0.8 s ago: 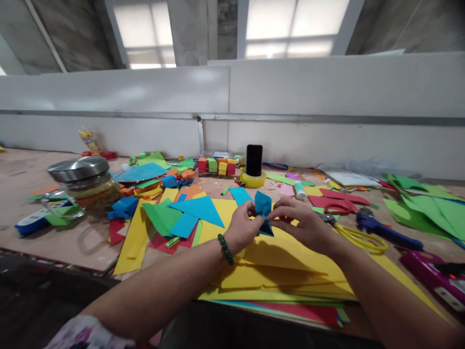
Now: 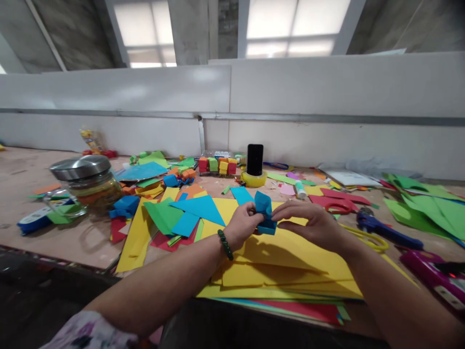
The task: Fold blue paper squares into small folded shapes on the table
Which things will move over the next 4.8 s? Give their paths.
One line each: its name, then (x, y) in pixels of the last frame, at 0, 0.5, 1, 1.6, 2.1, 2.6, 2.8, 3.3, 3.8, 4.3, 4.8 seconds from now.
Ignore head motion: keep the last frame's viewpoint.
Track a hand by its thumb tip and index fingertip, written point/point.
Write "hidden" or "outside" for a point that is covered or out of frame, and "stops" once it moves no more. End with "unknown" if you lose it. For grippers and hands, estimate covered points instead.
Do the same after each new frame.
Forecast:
small folded blue paper box: (264, 213) (269, 215) (271, 220) (276, 226) (267, 229) (266, 226) (270, 226) (272, 225) (276, 224) (281, 220) (277, 221)
left hand: (269, 216)/(267, 214) (271, 223)/(271, 218) (270, 223)/(270, 222) (274, 224)/(272, 222) (265, 228)/(270, 229) (265, 227)/(268, 225) (267, 225)/(273, 226) (269, 229)/(272, 225) (269, 227)/(268, 220) (274, 230)/(274, 218) (275, 217)/(271, 217)
right hand: (279, 223)/(272, 222) (278, 217)/(274, 217) (274, 219)/(274, 215) (276, 226)/(273, 227) (273, 227)/(271, 228) (277, 228)/(270, 231) (281, 228)/(277, 231) (275, 227)/(272, 218) (274, 227)/(275, 225) (277, 222)/(281, 225) (275, 219)/(277, 221)

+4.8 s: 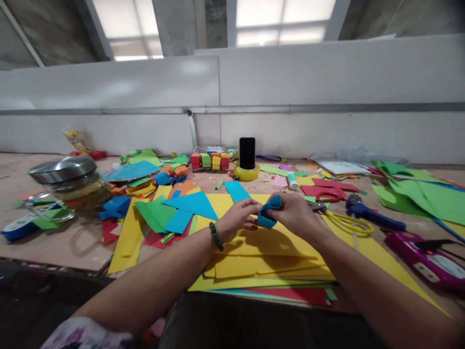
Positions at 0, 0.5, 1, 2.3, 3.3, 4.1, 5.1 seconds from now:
small folded blue paper box: (269, 212) (264, 215) (257, 214) (268, 211) (261, 211) (263, 216) (261, 220)
left hand: (266, 209)/(263, 209) (259, 222)/(261, 216) (258, 214)/(257, 214) (268, 205)/(262, 204) (264, 212)/(263, 213) (260, 216)/(264, 218) (259, 215)/(265, 208)
right hand: (267, 210)/(270, 213) (261, 217)/(261, 214) (262, 215)/(258, 197) (280, 204)/(275, 205) (263, 207)/(264, 209) (270, 193)/(266, 194) (262, 215)/(263, 216)

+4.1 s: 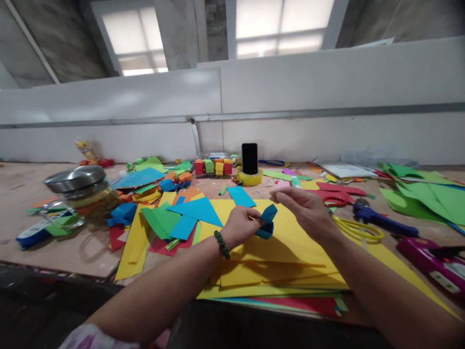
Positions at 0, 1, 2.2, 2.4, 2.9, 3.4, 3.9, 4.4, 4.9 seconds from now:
small folded blue paper box: (267, 222) (265, 226) (269, 223) (268, 218) (266, 216) (264, 220) (262, 210) (267, 220) (264, 229)
left hand: (264, 222)/(268, 224) (263, 221)/(268, 214) (268, 204)/(272, 200) (262, 201)/(269, 200) (268, 230)/(272, 205) (269, 229)/(272, 212) (268, 217)/(268, 198) (273, 235)/(274, 204) (246, 230)/(260, 214)
right hand: (273, 199)/(270, 199) (266, 221)/(267, 221) (275, 214)/(277, 224) (276, 216)/(278, 221) (270, 217)/(267, 211) (272, 216)/(267, 203) (286, 208)/(284, 209) (276, 220)/(270, 224) (269, 236)/(265, 237)

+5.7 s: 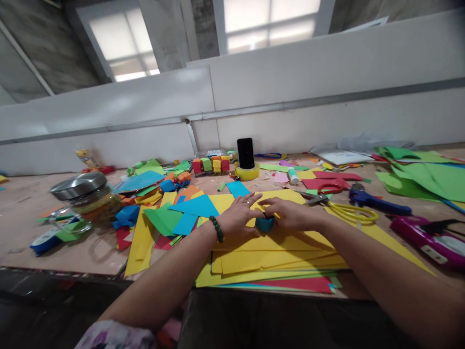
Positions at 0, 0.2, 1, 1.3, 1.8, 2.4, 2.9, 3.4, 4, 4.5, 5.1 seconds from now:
left hand: (256, 232)/(266, 221) (253, 229)/(265, 223) (254, 234)/(264, 231) (254, 230)/(264, 228) (255, 229)/(260, 228) (255, 232)/(261, 224) (256, 233)/(263, 223) (253, 226)/(260, 226) (260, 226)/(261, 225) (258, 221)/(261, 220) (256, 222)/(260, 221)
right hand: (281, 221)/(264, 223) (279, 225)/(262, 226) (272, 237)/(262, 235) (273, 232)/(259, 232) (266, 233)/(262, 230) (268, 223)/(256, 226) (268, 225)/(264, 228) (272, 226)/(264, 225) (267, 230)/(260, 220) (270, 225)/(262, 223) (261, 222)/(253, 221)

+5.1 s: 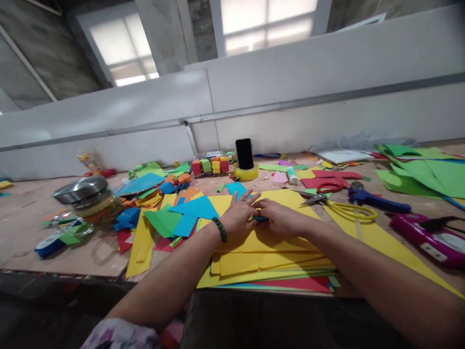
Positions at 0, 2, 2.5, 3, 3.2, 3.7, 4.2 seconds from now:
small folded blue paper box: (260, 219) (213, 197) stops
blue paper square: (196, 208) (196, 208) (200, 209) (164, 179) (252, 212) (261, 222) (242, 205)
left hand: (255, 223)/(260, 221) (216, 202)/(211, 184) (191, 202)/(189, 198) (164, 183)/(164, 186) (227, 199)/(222, 200) (241, 190)/(250, 214) (238, 191)/(240, 200)
right hand: (260, 222)/(252, 221) (268, 194)/(265, 193) (270, 193)/(267, 195) (264, 195)/(261, 198) (268, 190)/(259, 186) (264, 207)/(263, 204) (273, 202)/(266, 198)

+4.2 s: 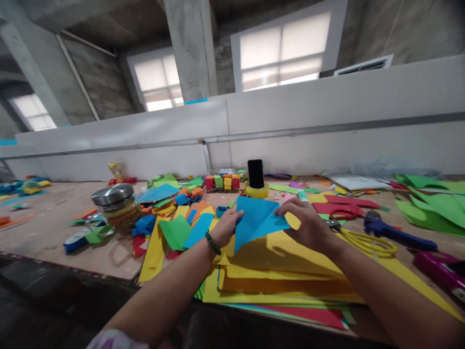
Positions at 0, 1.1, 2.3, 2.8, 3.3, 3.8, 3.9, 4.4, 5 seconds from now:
blue paper square: (256, 220) (266, 240) (274, 230) (272, 240) (274, 243) (276, 247) (276, 248) (279, 250) (284, 255)
left hand: (248, 209)/(250, 218) (263, 241)/(257, 237) (265, 228)/(258, 238) (275, 228)/(261, 232) (276, 228)/(269, 235) (274, 225)/(266, 235) (274, 225)/(265, 235) (274, 244)/(266, 230) (275, 268)/(270, 272)
right hand: (282, 223)/(276, 219) (290, 261)/(285, 266) (280, 229)/(301, 231) (276, 231)/(275, 226) (276, 229)/(286, 239) (277, 229)/(284, 239) (277, 229)/(284, 240) (275, 232)/(284, 242) (277, 237)/(284, 246)

